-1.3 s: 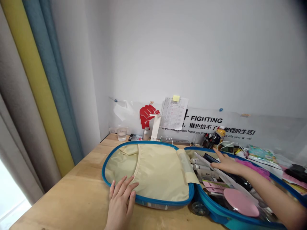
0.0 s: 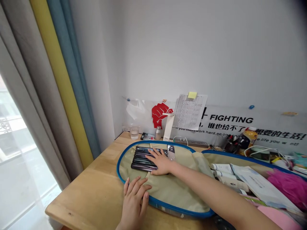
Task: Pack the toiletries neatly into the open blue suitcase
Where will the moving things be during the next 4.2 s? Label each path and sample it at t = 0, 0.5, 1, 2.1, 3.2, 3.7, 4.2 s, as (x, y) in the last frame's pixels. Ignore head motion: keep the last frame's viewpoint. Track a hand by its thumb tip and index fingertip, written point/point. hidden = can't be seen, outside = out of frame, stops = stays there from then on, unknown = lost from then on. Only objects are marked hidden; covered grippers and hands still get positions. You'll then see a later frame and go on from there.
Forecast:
pack of dark toothbrushes: (150, 158) (151, 159) (158, 161) stops
white wipes packet: (261, 187) (261, 187) (261, 187) (248, 166) (139, 177) (146, 176) (146, 176)
pink bath loofah: (290, 188) (290, 188) (290, 188) (290, 188) (290, 188) (290, 188) (296, 191)
left hand: (144, 191)/(150, 185) (143, 190)/(149, 186) (141, 191)/(147, 187) (142, 191)/(148, 188) (141, 189)/(144, 173) (140, 189)/(145, 176) (140, 190)/(144, 177)
right hand: (151, 174)/(145, 155) (152, 171)/(148, 152) (254, 160)/(256, 156) (245, 168)/(243, 159) (141, 190)/(134, 180) unknown

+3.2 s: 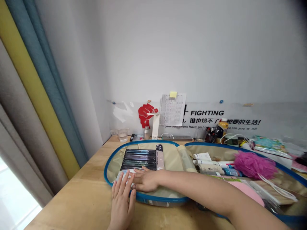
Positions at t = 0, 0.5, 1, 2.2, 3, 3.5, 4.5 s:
white wipes packet: (129, 178) (135, 176) stops
pink bath loofah: (254, 165) (254, 165) (249, 165) (118, 163) (120, 162) stops
pink oval sponge: (247, 192) (247, 192) (247, 192) (247, 192) (243, 195) (210, 191) (154, 185)
left hand: (131, 189)/(133, 173) (131, 190)/(135, 176) (130, 190)/(134, 177) (133, 189)/(136, 180) (131, 191)/(135, 183) stops

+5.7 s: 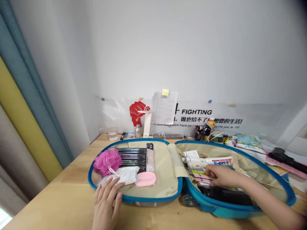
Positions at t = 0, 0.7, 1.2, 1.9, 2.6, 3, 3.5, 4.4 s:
slim pink and green packet: (203, 174) (203, 174) (188, 153) (132, 166) (127, 168) (131, 169) stops
slim pink and green packet: (204, 181) (204, 181) (204, 181) (204, 181) (204, 181) (204, 181) (205, 174) (143, 160)
left hand: (118, 192)/(123, 183) (119, 192)/(124, 183) (135, 180)/(137, 168) (132, 184)/(140, 181) (133, 188)/(137, 181) (131, 192)/(135, 180) (124, 198)/(129, 186) (125, 198)/(130, 186)
right hand: (215, 183)/(210, 177) (209, 178)/(213, 178) (190, 155)/(188, 157) (134, 169)/(133, 163) (134, 173)/(127, 169) (163, 153)/(158, 151) (219, 183)/(214, 179) (149, 159)/(149, 159)

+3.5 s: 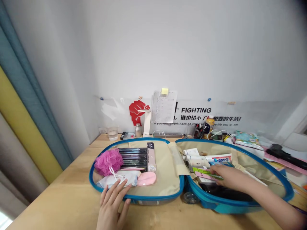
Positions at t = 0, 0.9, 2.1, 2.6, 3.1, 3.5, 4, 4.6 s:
slim pink and green packet: (205, 172) (144, 160) (135, 166) stops
slim pink and green packet: (206, 179) (206, 179) (206, 179) (202, 170) (168, 164) (143, 159) (129, 165) (134, 164)
right hand: (219, 180)/(214, 176) (150, 158)/(150, 158) (195, 159)/(190, 158) (210, 172)/(203, 170) unknown

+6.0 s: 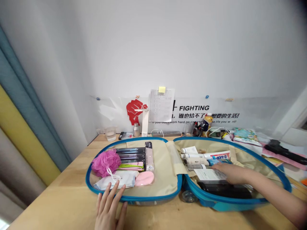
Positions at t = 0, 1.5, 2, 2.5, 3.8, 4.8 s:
cream lotion bottle: (197, 162) (196, 161) (193, 147) (130, 168) (128, 170) (128, 170)
small white tube: (192, 156) (192, 156) (192, 156) (192, 156) (191, 156) (132, 156)

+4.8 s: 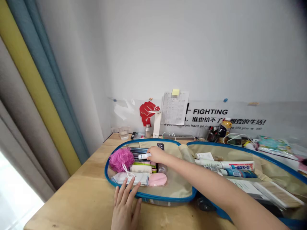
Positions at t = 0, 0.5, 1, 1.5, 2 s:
small clear bottle: (211, 174) (211, 174) (211, 174) (208, 170) (153, 150)

